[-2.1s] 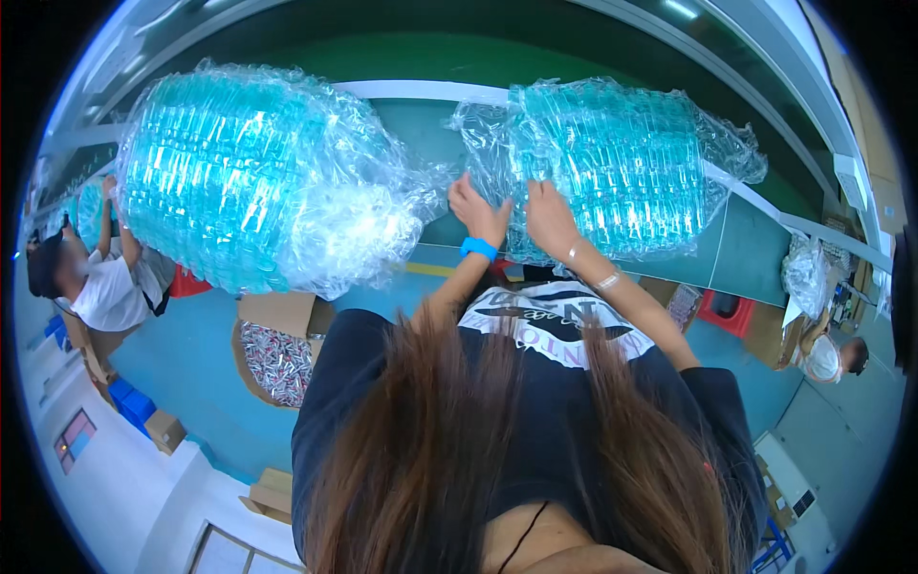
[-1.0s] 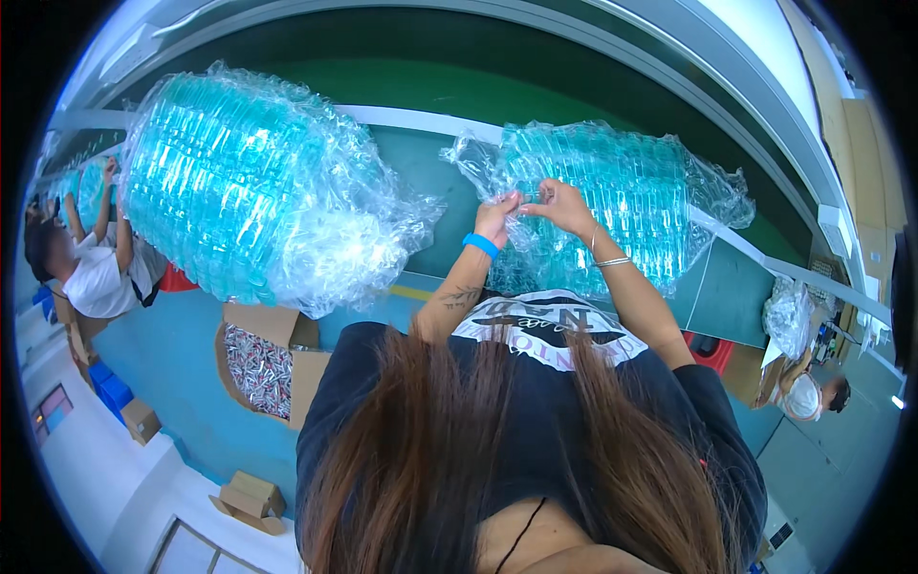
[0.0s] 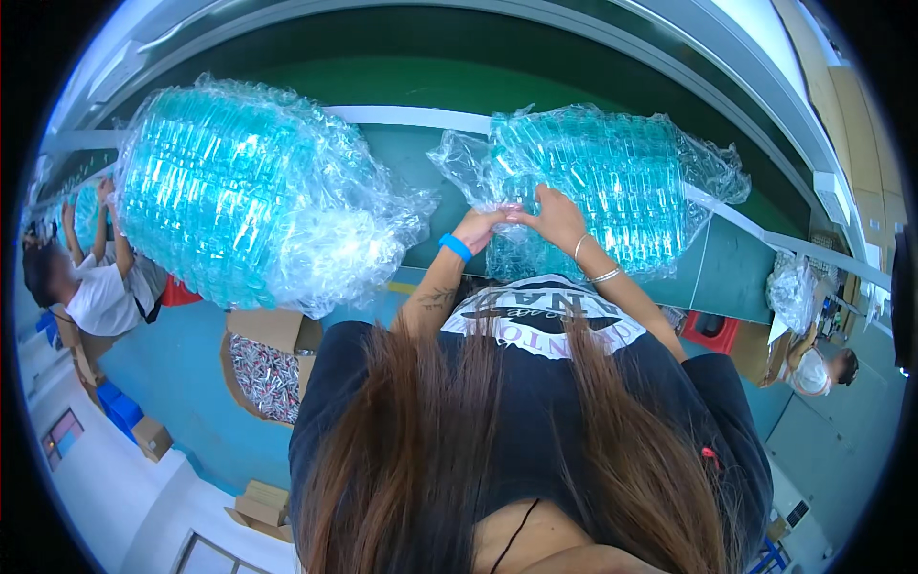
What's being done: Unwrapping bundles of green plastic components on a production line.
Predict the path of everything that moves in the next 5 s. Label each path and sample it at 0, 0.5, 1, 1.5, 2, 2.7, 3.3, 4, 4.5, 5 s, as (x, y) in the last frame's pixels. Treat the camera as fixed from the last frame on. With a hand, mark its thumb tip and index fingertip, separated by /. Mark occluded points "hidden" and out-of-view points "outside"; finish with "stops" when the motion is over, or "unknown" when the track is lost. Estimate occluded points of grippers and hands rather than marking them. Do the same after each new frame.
clear plastic wrap around a bundle of green components: (545, 175) (551, 181) (545, 188) stops
left hand: (509, 216)/(517, 205) (521, 217)/(530, 208) (510, 209)/(516, 199) (522, 235)/(519, 236) (518, 247)/(524, 240) (524, 227)/(526, 233) (537, 254)/(528, 250) (525, 257)/(531, 251) (527, 251)/(530, 246) (548, 247)/(538, 248)
right hand: (521, 210)/(541, 202) (531, 232)/(548, 223) (592, 215)/(606, 210) (573, 213)/(580, 204) (531, 240)/(544, 228) (545, 271)/(554, 259) (565, 241)/(584, 245) (548, 255)/(564, 246) (529, 278)/(539, 264) (554, 290)/(568, 287)

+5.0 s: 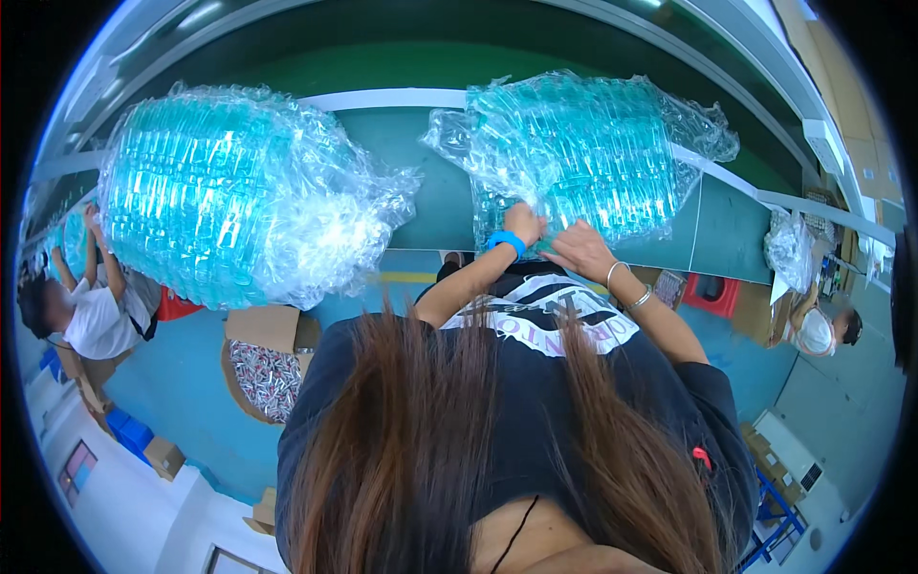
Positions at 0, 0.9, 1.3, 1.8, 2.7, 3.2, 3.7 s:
left hand: (539, 217)/(529, 219) (472, 142)/(469, 139) (470, 147)/(466, 142) (463, 148)/(465, 142) (455, 145)/(462, 138) (443, 120)/(449, 119) (434, 128)/(446, 129)
right hand: (549, 257)/(562, 253) (491, 135)/(501, 116) (498, 126)/(507, 118) (532, 104)/(536, 102) (578, 160)/(595, 146) (478, 122)/(497, 107) (476, 129)/(500, 115)

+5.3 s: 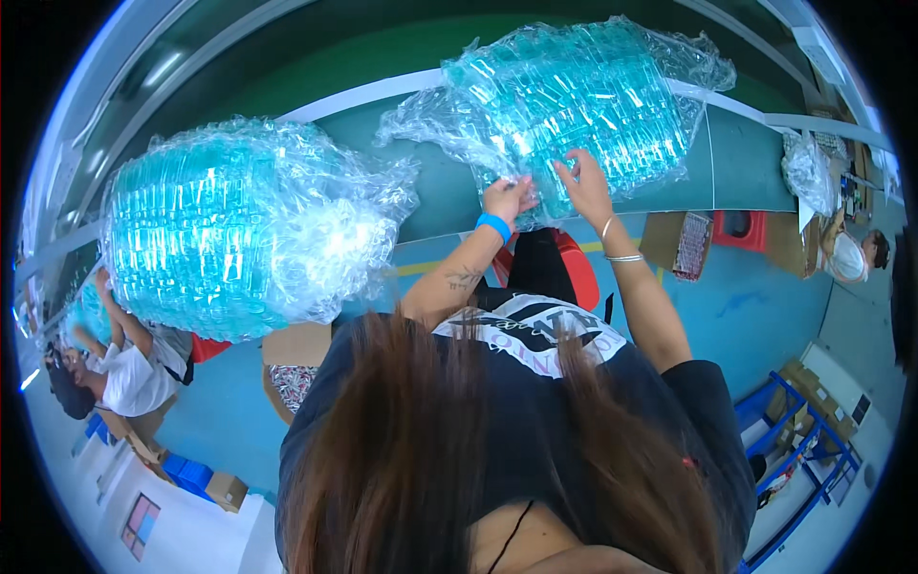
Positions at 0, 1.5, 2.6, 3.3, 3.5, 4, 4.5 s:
left hand: (531, 180)/(529, 180) (523, 202)/(517, 209) (509, 221)/(514, 212) (444, 160)/(444, 155) (471, 131)/(462, 109) (488, 138)/(459, 102) (490, 117)/(453, 94)
right hand: (558, 168)/(570, 158) (557, 155)/(568, 145) (534, 163)/(547, 156) (535, 163)/(535, 139) (541, 163)/(547, 141) (473, 79)/(482, 58) (486, 71)/(491, 54)

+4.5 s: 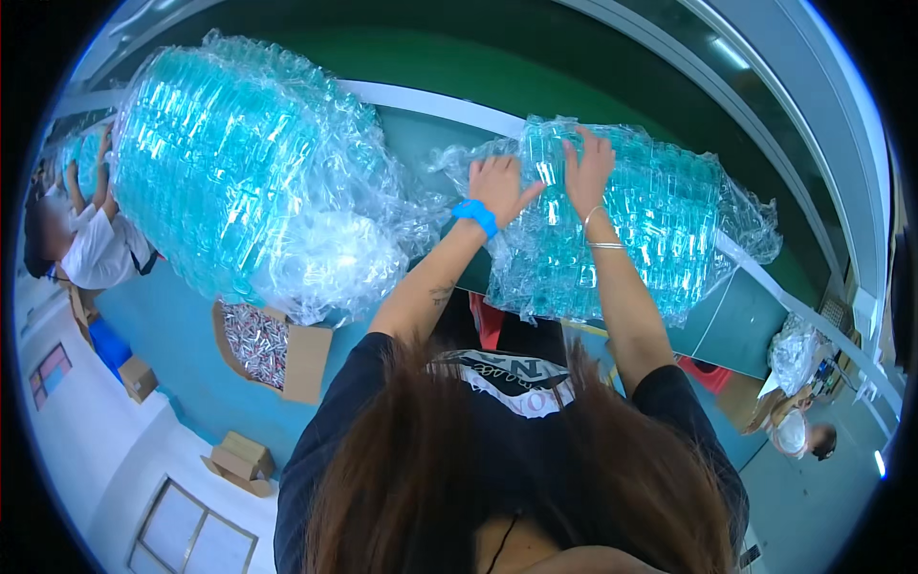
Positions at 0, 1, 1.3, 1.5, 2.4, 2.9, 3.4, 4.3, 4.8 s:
left hand: (542, 191)/(520, 148) (549, 177)/(512, 133) (503, 159)/(493, 135) (481, 152)/(476, 135) (508, 179)/(496, 148) (528, 288)/(541, 249) (536, 243)/(536, 203) (515, 181)/(512, 158) (480, 163)/(481, 154)
right hand: (563, 143)/(577, 129) (575, 94)/(574, 87) (530, 134)/(529, 133) (513, 161)/(512, 160) (571, 118)/(567, 112) (549, 261)/(564, 231) (565, 265)/(575, 242) (589, 200)/(596, 193) (499, 227)/(506, 207)

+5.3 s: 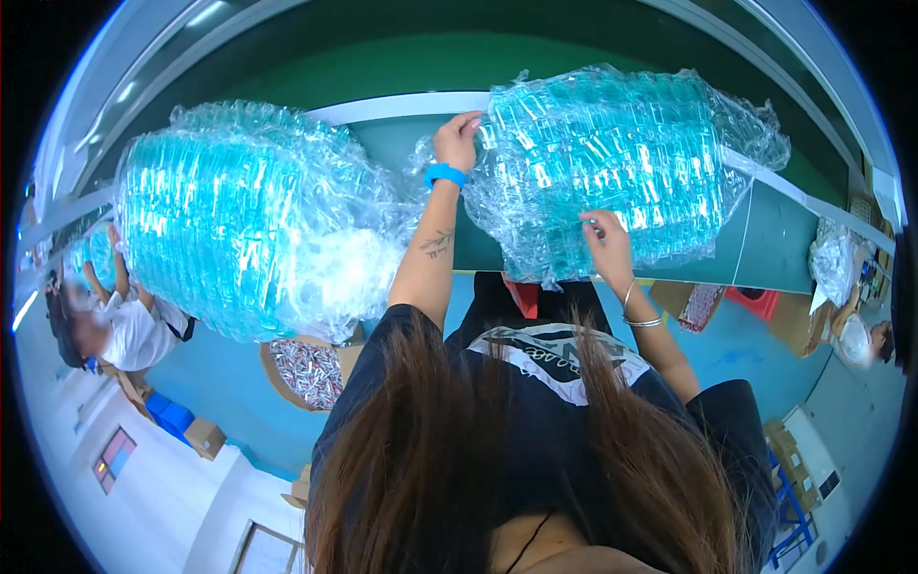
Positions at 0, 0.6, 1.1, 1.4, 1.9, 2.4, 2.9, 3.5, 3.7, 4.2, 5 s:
clear plastic wrap around a bundle of green components: (559, 169) (569, 171) (574, 171) (563, 175) (573, 171) (572, 171) (565, 176) (573, 172) (585, 171) (574, 174) (569, 172)
left hand: (476, 122)/(479, 115) (487, 129)/(477, 110) (476, 126)/(465, 107) (474, 162)/(467, 145) (492, 167)/(497, 153) (504, 178)/(508, 162) (489, 174)/(480, 154) (511, 206)/(503, 187) (516, 207)/(511, 187) (511, 208)/(503, 182) (502, 224)/(504, 195)
right hand: (587, 228)/(583, 218) (618, 234)/(616, 226) (647, 192)/(659, 177) (575, 188)/(591, 164) (543, 218)/(542, 202) (675, 169)/(692, 162) (619, 187)/(633, 169) (517, 191)/(518, 172) (519, 183)/(522, 162) (595, 154)/(609, 135) (509, 228)/(532, 211)

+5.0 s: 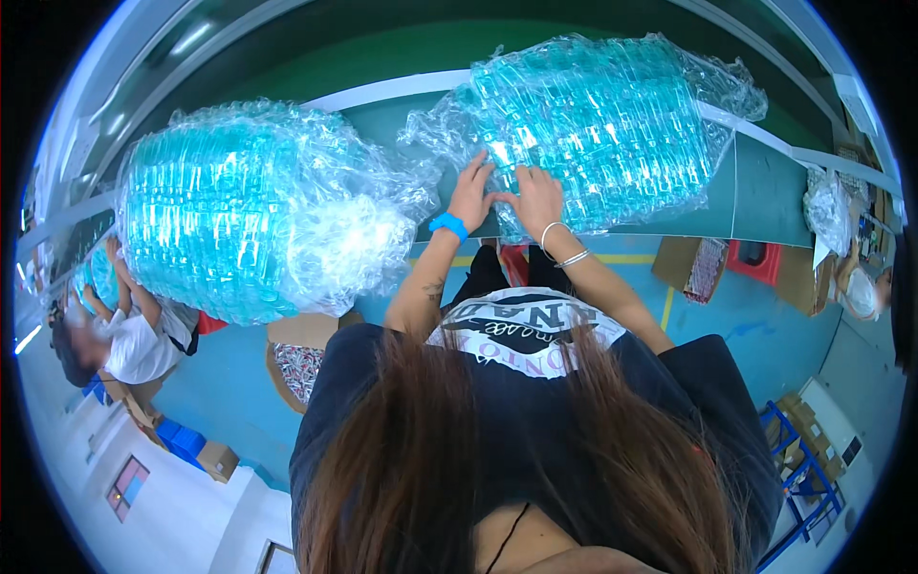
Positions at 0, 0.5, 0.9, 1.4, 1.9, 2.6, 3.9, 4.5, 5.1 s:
left hand: (494, 196)/(492, 166) (497, 205)/(498, 178) (506, 222)/(506, 196) (505, 224)/(498, 195) (503, 227)/(496, 199) (493, 234)/(494, 200) (466, 200)/(459, 203) (479, 218)/(476, 217) (496, 231)/(491, 229)
right hand: (501, 196)/(521, 177) (567, 128)/(578, 115) (564, 136)/(583, 121) (568, 113)/(582, 119) (555, 145)/(580, 130) (584, 155)/(589, 143) (521, 213)/(526, 191) (538, 228)/(549, 205) (519, 228)/(532, 213)

